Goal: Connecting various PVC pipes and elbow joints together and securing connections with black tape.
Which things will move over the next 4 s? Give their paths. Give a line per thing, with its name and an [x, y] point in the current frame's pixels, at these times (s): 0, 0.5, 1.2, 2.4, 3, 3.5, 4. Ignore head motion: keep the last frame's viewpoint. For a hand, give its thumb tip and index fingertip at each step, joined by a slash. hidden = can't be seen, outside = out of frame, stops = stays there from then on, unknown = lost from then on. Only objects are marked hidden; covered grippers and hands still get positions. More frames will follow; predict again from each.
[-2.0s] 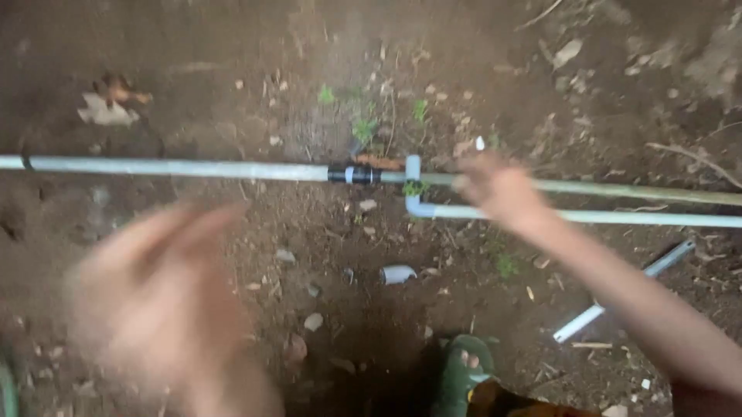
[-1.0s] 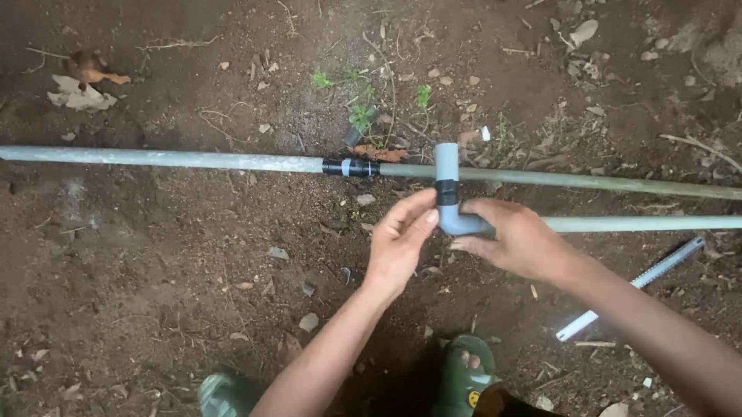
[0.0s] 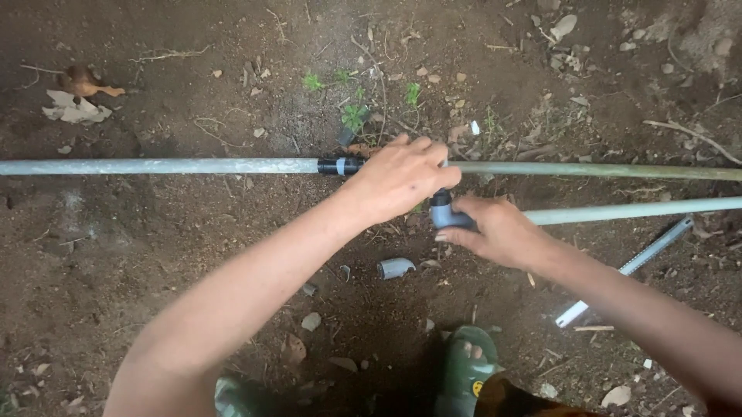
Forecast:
left hand: [429, 183]/[450, 184] [428, 189]/[443, 192] [430, 193]/[455, 197] [433, 195]/[441, 198] [437, 197]/[433, 186] [445, 216]/[445, 211] [446, 221]/[448, 216]
right hand: [441, 239]/[450, 221] [446, 248]/[454, 226] [444, 249]/[452, 227] [443, 251]/[450, 235] [443, 244]/[452, 223] [450, 243]/[450, 224] [445, 199]/[448, 187]

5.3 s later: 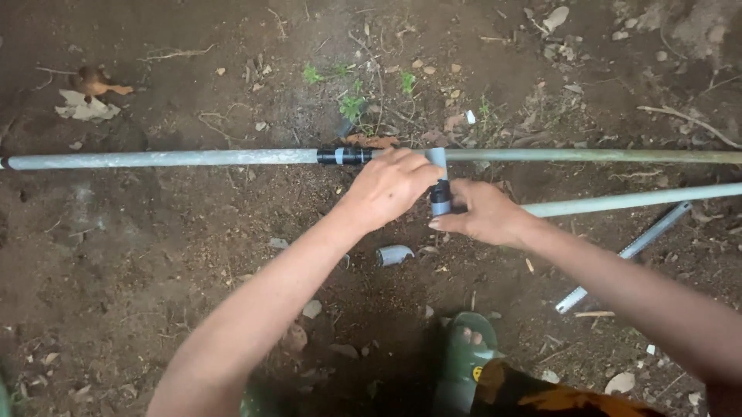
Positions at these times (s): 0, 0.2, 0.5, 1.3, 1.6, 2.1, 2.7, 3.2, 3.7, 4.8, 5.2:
left hand: [435, 177]/[441, 174] [434, 180]/[438, 178] [433, 179]/[430, 182] [423, 178]/[421, 178] [427, 195]/[446, 182] [430, 200]/[444, 191] [426, 202]/[449, 194] [430, 205]/[444, 201] [433, 204]/[449, 200] [438, 197]/[437, 198] [440, 201]/[438, 203]
right hand: [436, 227]/[441, 201] [435, 228]/[440, 203] [436, 233]/[442, 212] [439, 228]/[444, 204] [436, 231]/[443, 202] [435, 243]/[440, 216] [435, 239]/[440, 214] [439, 242]/[445, 220] [436, 245]/[445, 224] [438, 249]/[446, 227] [439, 253]/[451, 238]

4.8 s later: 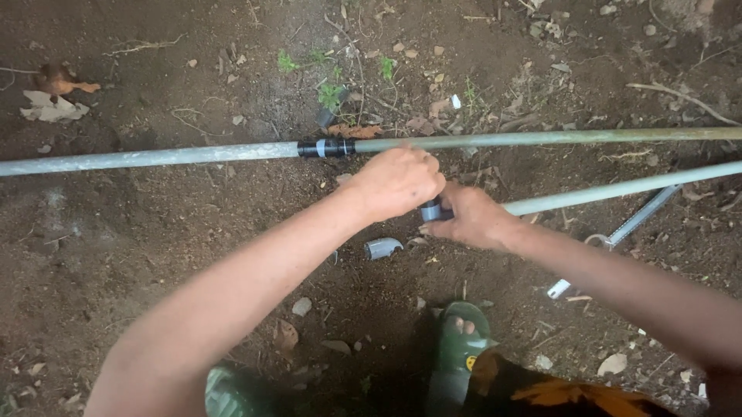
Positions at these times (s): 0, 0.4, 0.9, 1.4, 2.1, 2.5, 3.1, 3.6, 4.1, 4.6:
light gray PVC pipe with taped elbow: [574, 197] [573, 199] [573, 194] [572, 196] [566, 189] [567, 193] [570, 189] [560, 188] stops
left hand: [423, 187]/[422, 188] [425, 190]/[424, 193] [416, 179]/[421, 177] [426, 187]/[425, 189] [416, 178]/[418, 174] [424, 179]/[423, 183] [413, 180]/[415, 173] [433, 178]/[408, 163] [432, 187]/[413, 168] [414, 183]/[410, 163]
right hand: [426, 240]/[433, 217] [426, 244]/[439, 228] [423, 234]/[434, 205] [425, 239]/[438, 220] [423, 232]/[432, 203] [421, 237]/[432, 210] [422, 228]/[432, 203] stops

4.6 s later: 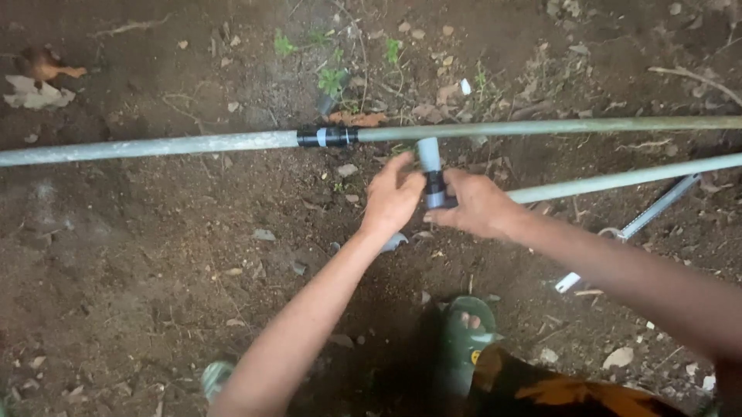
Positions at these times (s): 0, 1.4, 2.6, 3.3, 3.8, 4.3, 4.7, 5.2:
light gray PVC pipe with taped elbow: [577, 186] [586, 192] [594, 191] [609, 188] [652, 189] [629, 208] [602, 223] [568, 221]
left hand: [423, 177]/[417, 155] [431, 179]/[438, 168] [405, 187]/[408, 183] [448, 197]/[453, 190] [491, 201]/[495, 180] [510, 210]/[505, 182] [518, 216]/[514, 198] [508, 206]/[511, 180]
right hand: [424, 230]/[441, 193] [427, 234]/[440, 196] [439, 235]/[447, 202] [463, 195]/[458, 177] [509, 173]/[499, 160] [516, 176]/[532, 173] [492, 191]/[488, 185] [561, 119]/[564, 148]

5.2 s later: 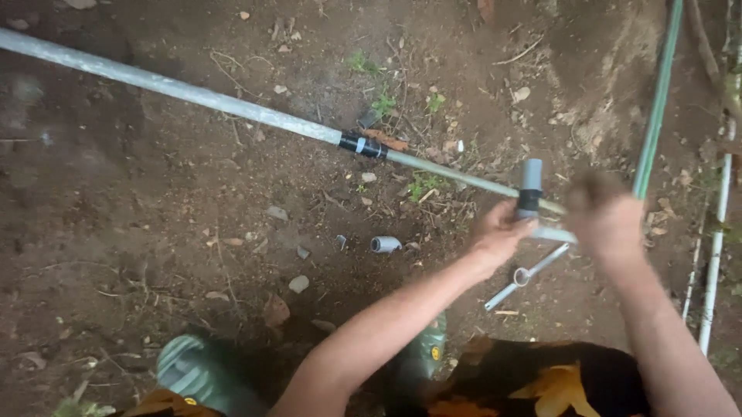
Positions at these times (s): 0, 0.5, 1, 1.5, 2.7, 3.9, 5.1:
left hand: [538, 223]/[535, 209] [534, 223]/[529, 210] [509, 231]/[505, 224] [529, 234]/[512, 220] [514, 228]/[501, 218] [512, 227]/[492, 215] [463, 217]/[458, 202]
right hand: [579, 182]/[572, 198] [540, 196]/[537, 211] [541, 207]/[529, 216] [520, 220]/[520, 216] [512, 212]/[512, 210] [514, 192]/[513, 184] [536, 270]/[529, 284]

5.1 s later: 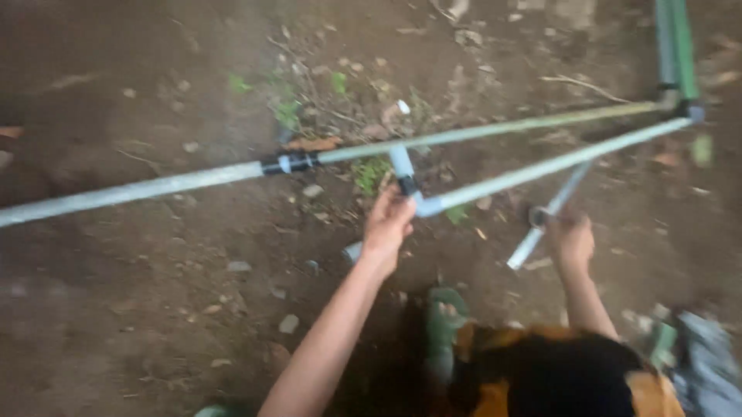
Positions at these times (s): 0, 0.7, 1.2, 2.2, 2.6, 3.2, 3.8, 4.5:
light gray PVC pipe with taped elbow: [551, 166] [529, 169] [530, 170] [530, 168] [533, 169] [532, 171] [530, 170] [535, 172]
hacksaw blade: [551, 211] [567, 195] [594, 225] [495, 260] [504, 251] stops
left hand: [413, 202]/[407, 184] [405, 198]/[402, 185] [408, 200]/[405, 187] [412, 201]/[404, 187] [413, 203]/[397, 184] [405, 187]/[410, 176] [398, 185]/[398, 181] [395, 200]/[396, 200]
right hand: [556, 208]/[556, 225] [538, 239]/[550, 235] [572, 246]/[582, 245] [516, 271]/[516, 261] [419, 220]/[425, 193] [419, 221]/[422, 198] [415, 222]/[417, 199] [417, 233]/[415, 208]

